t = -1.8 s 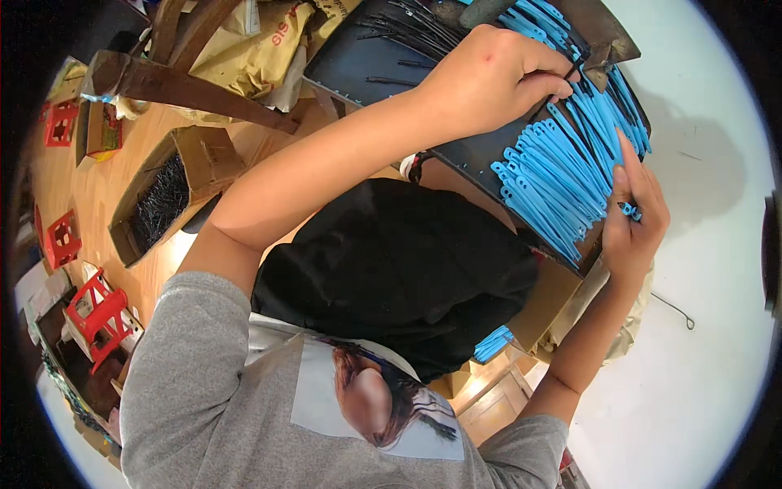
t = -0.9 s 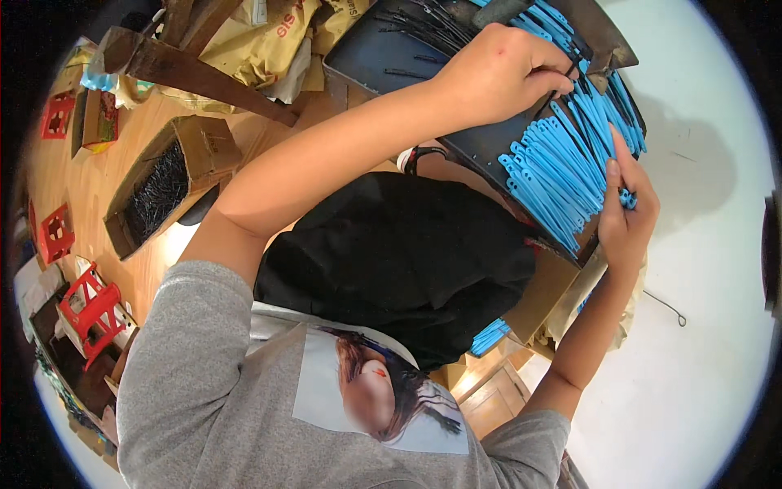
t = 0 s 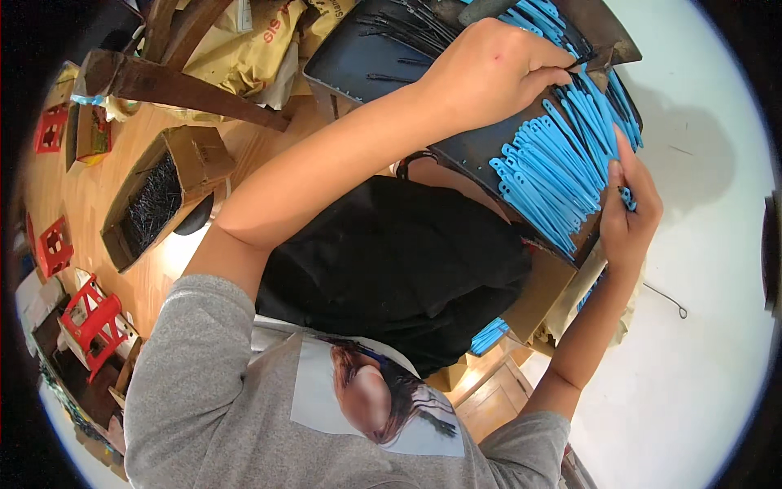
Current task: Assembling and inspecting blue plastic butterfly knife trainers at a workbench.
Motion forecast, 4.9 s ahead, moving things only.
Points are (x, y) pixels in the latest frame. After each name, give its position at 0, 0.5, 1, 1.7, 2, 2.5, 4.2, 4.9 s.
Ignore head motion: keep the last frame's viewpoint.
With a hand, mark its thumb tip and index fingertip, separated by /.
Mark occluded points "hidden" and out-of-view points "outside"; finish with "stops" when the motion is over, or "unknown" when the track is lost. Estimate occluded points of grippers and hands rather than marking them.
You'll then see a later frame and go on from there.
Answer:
bundle of blue and black plastic strips: (627, 198) (615, 167) (664, 224) (575, 166) (574, 167) (638, 205) (608, 170) (612, 154)
thin black plastic stick: (574, 65) (604, 128) hidden hidden hidden hidden hidden hidden
blue plastic strip: (600, 104) (604, 146) hidden hidden hidden hidden hidden hidden
thin black plastic stick: hidden hidden hidden hidden (449, 87) hidden (555, 61) (573, 75)
blue plastic strip: hidden hidden hidden hidden hidden (621, 172) (572, 105) (592, 97)
left hand: (571, 95)/(571, 85) (585, 140)/(587, 124) (457, 102)/(469, 89) (445, 56)/(451, 45) (441, 55)/(440, 41) (484, 67)/(479, 44) (552, 84)/(553, 80) (573, 103)/(573, 95)
right hand: (620, 180)/(623, 138) (595, 136)/(600, 116) (679, 192)/(661, 200) (566, 173)/(576, 156) (568, 176)/(577, 160) (624, 182)/(632, 180) (585, 144)/(586, 128) (599, 124)/(592, 112)

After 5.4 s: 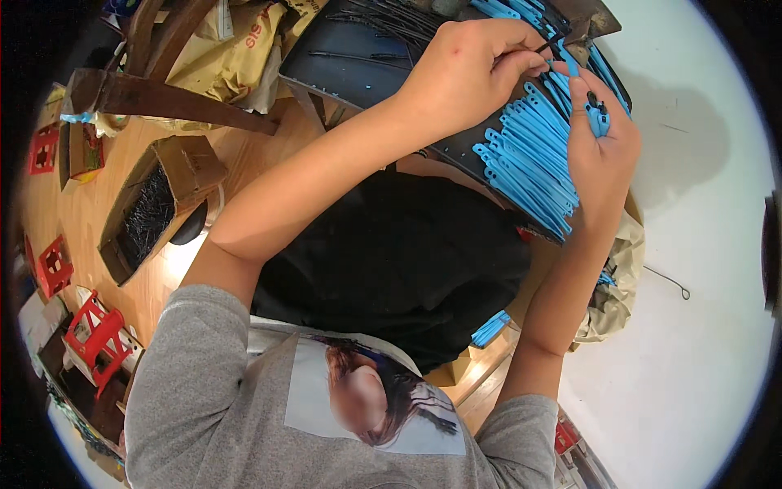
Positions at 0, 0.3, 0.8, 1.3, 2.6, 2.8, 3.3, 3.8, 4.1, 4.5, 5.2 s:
bundle of blue and black plastic strips: (598, 117) (594, 116) (583, 103) (581, 133) (427, 241) (445, 243) (533, 272) (513, 279) (593, 276) (600, 206) (554, 156)
thin black plastic stick: (542, 48) (541, 47) (538, 38) (509, 44) hidden hidden hidden hidden hidden hidden hidden
blue plastic strip: (572, 68) (568, 66) (560, 61) hidden (470, 175) (502, 186) hidden hidden hidden hidden hidden
left hand: (548, 74)/(548, 66) (544, 74)/(544, 67) (538, 61)/(537, 55) (489, 75)/(497, 56) outside (398, 89)/(388, 36) (424, 113)/(434, 99) (390, 113)/(403, 107) (408, 67)/(426, 58) (392, 73)/(407, 62) (484, 69)/(489, 58)
right hand: (583, 91)/(581, 74) (579, 90)/(578, 77) (563, 89)/(572, 72) (579, 112)/(567, 121) (469, 187)/(458, 208) (504, 199)/(487, 221) (575, 260)/(545, 278) (531, 274)/(509, 279) (601, 243)/(580, 252) (585, 188)/(596, 187) (541, 161)/(555, 147)

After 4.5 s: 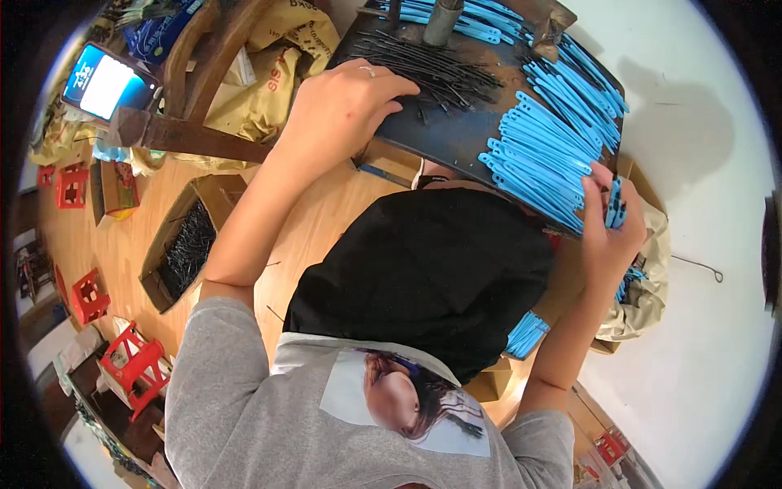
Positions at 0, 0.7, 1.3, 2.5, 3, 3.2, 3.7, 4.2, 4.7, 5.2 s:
bundle of blue and black plastic strips: (615, 205) (564, 165) (554, 163) (595, 108) (593, 109) (623, 119) (587, 139) (540, 126) (539, 115) (569, 123)
thin black plastic stick: hidden (494, 79) (504, 70) (539, 55) (543, 62) (590, 79) hidden hidden hidden hidden
blue plastic strip: hidden hidden hidden (557, 75) (557, 72) (611, 90) hidden hidden hidden hidden
left hand: (403, 109)/(415, 97) (482, 93)/(485, 83) (502, 91)/(504, 77) (542, 83)/(540, 70) (542, 84)/(540, 71) (543, 116)/(553, 105) (425, 102)/(446, 89) (401, 96)/(426, 89) (420, 82)/(440, 75) (506, 62)/(507, 53)
right hand: (597, 190)/(608, 187) (552, 171)/(563, 155) (559, 170)/(550, 136) (574, 91)/(578, 66) (559, 92)/(574, 75) (585, 88)/(588, 90) (575, 130)/(581, 113) (544, 137)/(548, 119) (542, 130)/(542, 101) (550, 121)/(564, 86)

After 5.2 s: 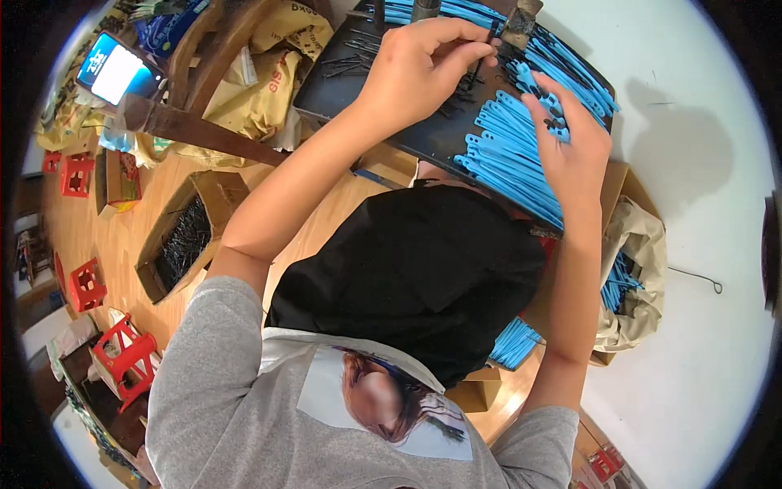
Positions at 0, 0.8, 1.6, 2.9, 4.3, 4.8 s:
bundle of blue and black plastic strips: (553, 119) (564, 96) (614, 148) (487, 212) (668, 194) (503, 119)
thin black plastic stick: (486, 46) (500, 60) (613, 112) hidden hidden hidden
blue plastic strip: (527, 78) (530, 72) (610, 129) hidden hidden hidden
thin black plastic stick: hidden hidden hidden (453, 99) (475, 38) (393, 38)
blue plastic strip: hidden hidden hidden (466, 150) (613, 156) (469, 99)
left hand: (491, 61)/(493, 53) (502, 69)/(503, 56) (424, 109)/(434, 99) (503, 109)/(507, 141) (488, 47)/(504, 43) (401, 21)/(414, 13)
right hand: (536, 118)/(548, 81) (537, 82)/(551, 66) (582, 114)/(589, 118) (483, 192)/(469, 168) (708, 162)/(669, 130) (465, 81)/(478, 66)

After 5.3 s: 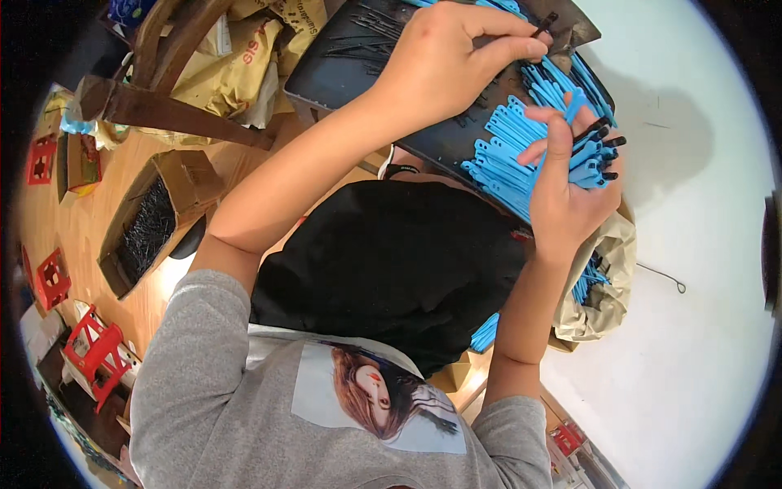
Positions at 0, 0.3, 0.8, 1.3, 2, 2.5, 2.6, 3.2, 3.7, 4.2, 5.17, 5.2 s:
bundle of blue and black plastic strips: (584, 156) (566, 127) (569, 112) (568, 105) (621, 157) (620, 188) (615, 172) (538, 136) (567, 142) (562, 126) (570, 128) (570, 129)
thin black plastic stick: (540, 29) (520, 48) (526, 58) (525, 52) (635, 120) (621, 160) hidden hidden hidden hidden hidden hidden
blue plastic strip: (566, 120) (541, 89) (545, 74) (544, 70) (627, 130) (618, 168) hidden hidden hidden hidden hidden hidden
thin black plastic stick: hidden hidden hidden hidden hidden hidden (448, 100) (531, 62) (518, 59) (524, 59) (539, 74) (539, 77)
blue plastic strip: hidden hidden hidden hidden hidden hidden hidden hidden (544, 101) (538, 76) (546, 87) (546, 89)
left hand: (534, 31)/(524, 30) (524, 77)/(519, 67) (527, 86)/(520, 72) (523, 46)/(512, 36) (459, 117)/(472, 101) (444, 107)/(452, 99) (447, 106)/(454, 96) (531, 78)/(530, 61) (510, 51)/(507, 39) (520, 83)/(521, 72) (527, 93)/(527, 83) (525, 97)/(525, 86)
right hand: (561, 121)/(576, 100) (543, 110)/(555, 102) (542, 92)/(559, 89) (546, 89)/(568, 85) (602, 106)/(598, 118) (599, 139)/(601, 146) (589, 137)/(594, 140) (521, 147)/(541, 127) (558, 149)/(563, 109) (554, 121)/(559, 86) (538, 97)/(554, 89) (540, 98)/(554, 93)

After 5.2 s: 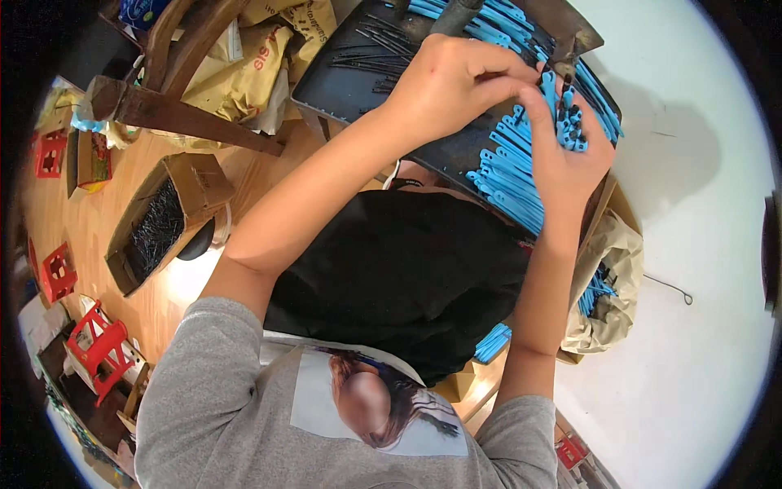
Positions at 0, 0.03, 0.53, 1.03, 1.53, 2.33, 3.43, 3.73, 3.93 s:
bundle of blue and black plastic strips: (569, 125) (570, 126) (649, 225) (581, 77) (563, 83) (592, 103) stops
small bunch of blue plastic strips: hidden hidden hidden hidden hidden (535, 123) (492, 194) (486, 173) (501, 200)
left hand: (530, 95)/(530, 84) (528, 99)/(528, 87) (480, 95)/(472, 86) (477, 78)/(461, 69) (488, 90)/(474, 82) (485, 85)/(469, 79) (514, 172)/(510, 211) (511, 181)/(510, 214) (518, 213)/(514, 239)
right hand: (540, 98)/(557, 90) (543, 99)/(557, 95) (674, 194)/(662, 201) (567, 68)/(590, 72) (563, 76)/(585, 60) (538, 135)/(543, 115) (463, 237)/(460, 235) (528, 216)/(542, 176) (553, 180)/(539, 148)

